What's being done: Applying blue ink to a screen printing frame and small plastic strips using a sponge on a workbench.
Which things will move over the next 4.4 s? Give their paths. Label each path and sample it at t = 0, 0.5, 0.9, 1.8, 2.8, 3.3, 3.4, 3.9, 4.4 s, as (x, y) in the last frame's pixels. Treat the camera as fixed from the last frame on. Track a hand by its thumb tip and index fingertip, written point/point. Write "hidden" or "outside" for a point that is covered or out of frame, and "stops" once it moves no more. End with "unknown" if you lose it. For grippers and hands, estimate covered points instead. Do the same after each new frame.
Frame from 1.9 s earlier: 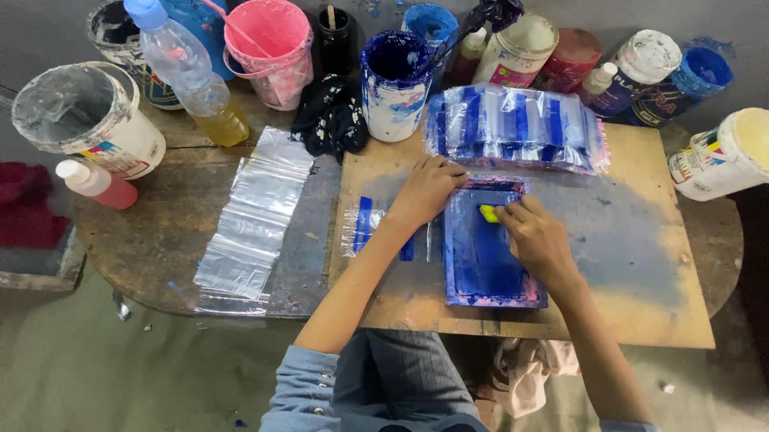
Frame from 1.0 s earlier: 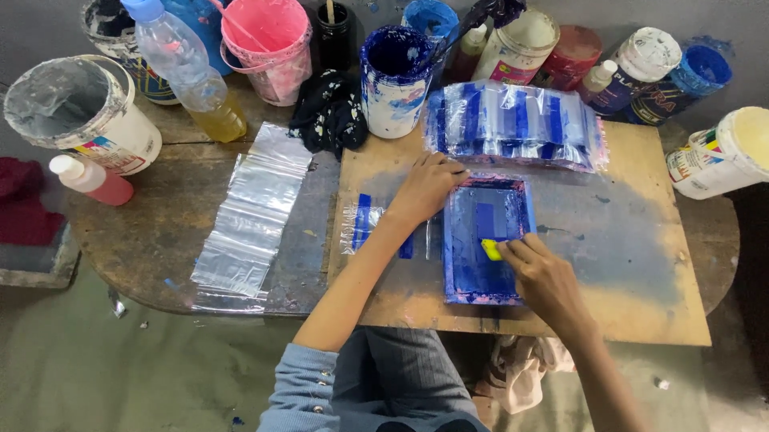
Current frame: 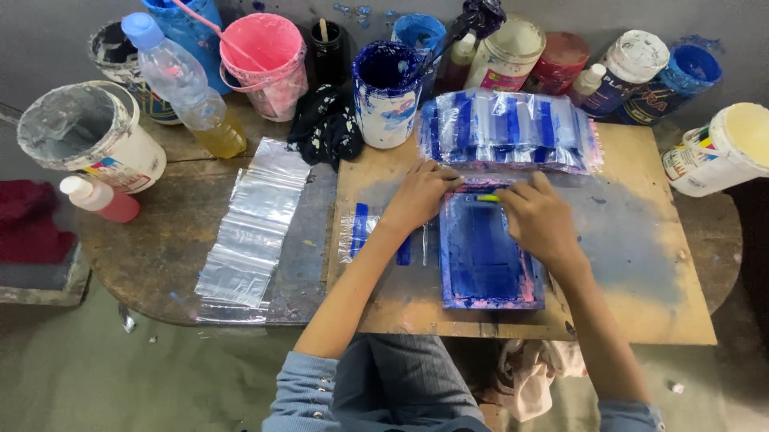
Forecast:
yellow sponge squeegee: (489, 198) (476, 203) (479, 242) (487, 193) (488, 269) (511, 242) (519, 219) (512, 202) (511, 205)
left hand: (444, 192)/(464, 185) (441, 194)/(464, 182) (443, 192)/(463, 184) (445, 191)/(465, 183) (444, 192)/(462, 186) (444, 193)/(464, 183) (444, 194)/(463, 182) (445, 189)/(463, 173) (355, 195)/(358, 183)
right hand: (504, 200)/(499, 201) (492, 206)/(483, 207) (504, 246)/(490, 246) (501, 195)/(498, 196) (519, 282)/(501, 275) (526, 250)/(516, 244) (523, 225)/(527, 219) (516, 203)/(523, 185) (518, 211)/(530, 183)

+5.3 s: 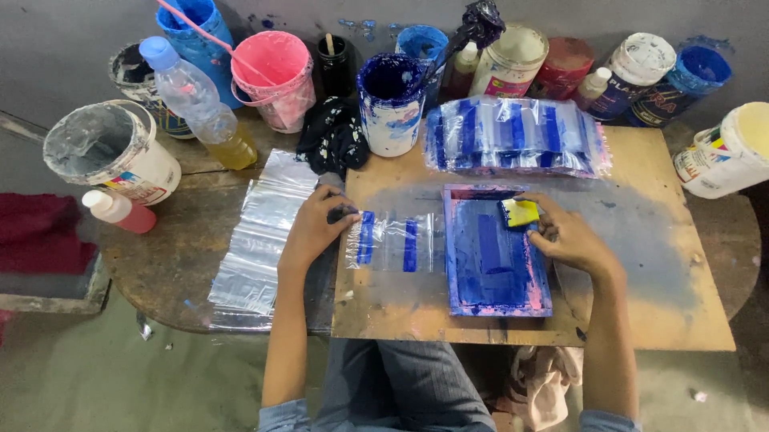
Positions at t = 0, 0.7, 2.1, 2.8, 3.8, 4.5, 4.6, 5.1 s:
yellow sponge squeegee: (520, 214) (520, 212) (524, 210) (524, 209) (525, 207) (548, 211) stops
blue screen printing frame: (496, 250) (495, 249) (499, 247) (499, 245) (500, 243) (522, 244) (526, 243) (533, 243)
blue-striped plastic strip: (406, 242) (405, 242) (409, 239) (408, 237) (409, 238) (432, 244) (432, 244) (441, 242)
left hand: (358, 216)/(355, 208) (358, 214)/(353, 211) (355, 225)/(353, 198) (349, 226)/(345, 199) (349, 225)/(345, 199) (367, 224)/(366, 200) (380, 228)/(374, 198) (392, 240)/(377, 191)
right hand: (529, 234)/(518, 196) (530, 232)/(516, 196) (532, 232)/(518, 196) (532, 233)/(519, 198) (532, 228)/(520, 195) (554, 232)/(547, 197) stops

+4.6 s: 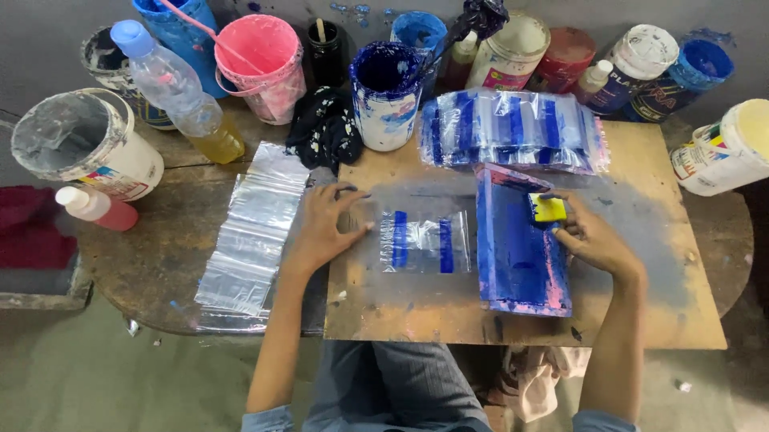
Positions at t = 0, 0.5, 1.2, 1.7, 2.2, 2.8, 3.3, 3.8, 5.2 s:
yellow sponge squeegee: (548, 209) (550, 207) (599, 207) (683, 226) stops
blue screen printing frame: (523, 241) (530, 241) (578, 237) (656, 264) (660, 269) stops
blue-striped plastic strip: (427, 242) (436, 240) (448, 242) (459, 241) (459, 239) (450, 234) (449, 233) (459, 225) (530, 116)
left hand: (373, 226)/(367, 194) (385, 238)/(370, 187) (382, 236)/(372, 223) (377, 226)/(369, 221) (376, 222)/(372, 218) (368, 214)/(361, 212) (368, 211)/(358, 211) (375, 217)/(365, 205) (436, 115)/(450, 86)
right hand: (552, 229)/(547, 194) (556, 228)/(545, 193) (602, 232)/(598, 196) (693, 251)/(686, 211) (684, 255)/(694, 211) (533, 239)/(535, 219) (530, 233)/(532, 230) (545, 219)/(553, 211) (620, 107)/(611, 102)

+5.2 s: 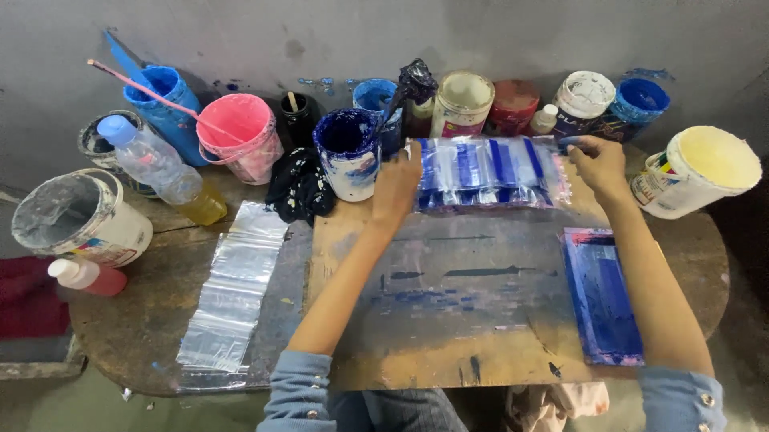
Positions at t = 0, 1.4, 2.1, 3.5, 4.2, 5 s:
black floral cloth: (300, 185) (353, 242) (357, 233) (377, 236) stops
left hand: (401, 167)/(410, 142) (413, 266)/(421, 258) (349, 239)/(411, 239) (338, 253)/(398, 231) (354, 241)/(390, 226) (368, 233)/(396, 222)
right hand: (570, 148)/(562, 144) (418, 251)/(420, 262) (400, 259)/(383, 251) (372, 310)/(357, 304) (356, 279)/(344, 267) (351, 298)/(349, 290)

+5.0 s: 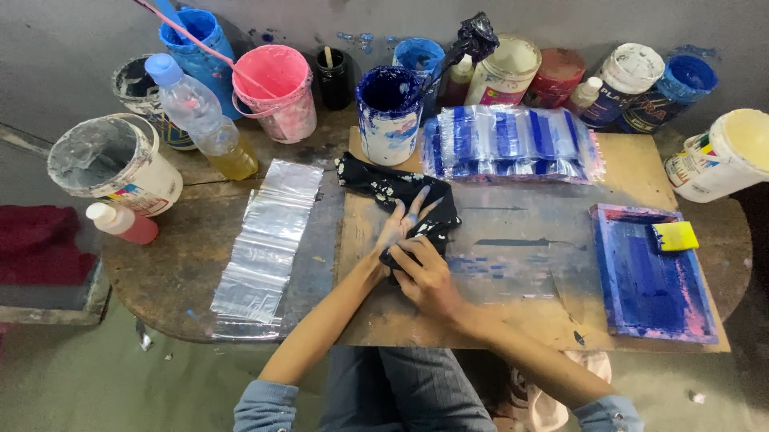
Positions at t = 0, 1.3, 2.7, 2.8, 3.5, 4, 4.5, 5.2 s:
black floral cloth: (406, 199) (408, 195) (408, 204) (407, 205) (408, 215) (284, 147) (312, 165) (312, 165)
clear plastic strip: (268, 238) (268, 238) (268, 238) (268, 238) (268, 238) (268, 238) (268, 238) (250, 291)
left hand: (398, 199)/(426, 190) (416, 218)/(408, 200) (430, 226)/(425, 223) (427, 224)/(422, 219) (406, 247)/(400, 231) (324, 162)/(322, 125) (311, 239)/(289, 215) (297, 234)/(283, 240)
right hand: (392, 258)/(392, 249) (418, 222)/(406, 199) (428, 220)/(432, 213) (430, 216)/(435, 210) (491, 198)/(485, 185) (480, 203)/(473, 192) (471, 210)/(460, 206) (467, 214)/(458, 214)

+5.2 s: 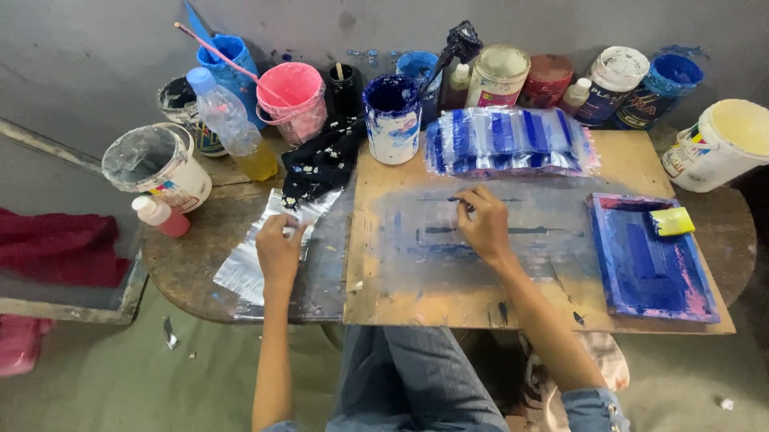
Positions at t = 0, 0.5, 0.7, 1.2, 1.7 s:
clear plastic strip: (264, 246) (285, 252) (287, 250) (269, 251) (241, 225)
left hand: (309, 224)/(296, 229) (286, 209)/(290, 215) (293, 222)/(296, 212) (266, 224)/(279, 198) (278, 199)/(265, 155)
right hand: (462, 199)/(453, 199) (447, 213)/(439, 212) (408, 231)/(396, 228) (298, 256)/(294, 231) (292, 256)/(302, 238)

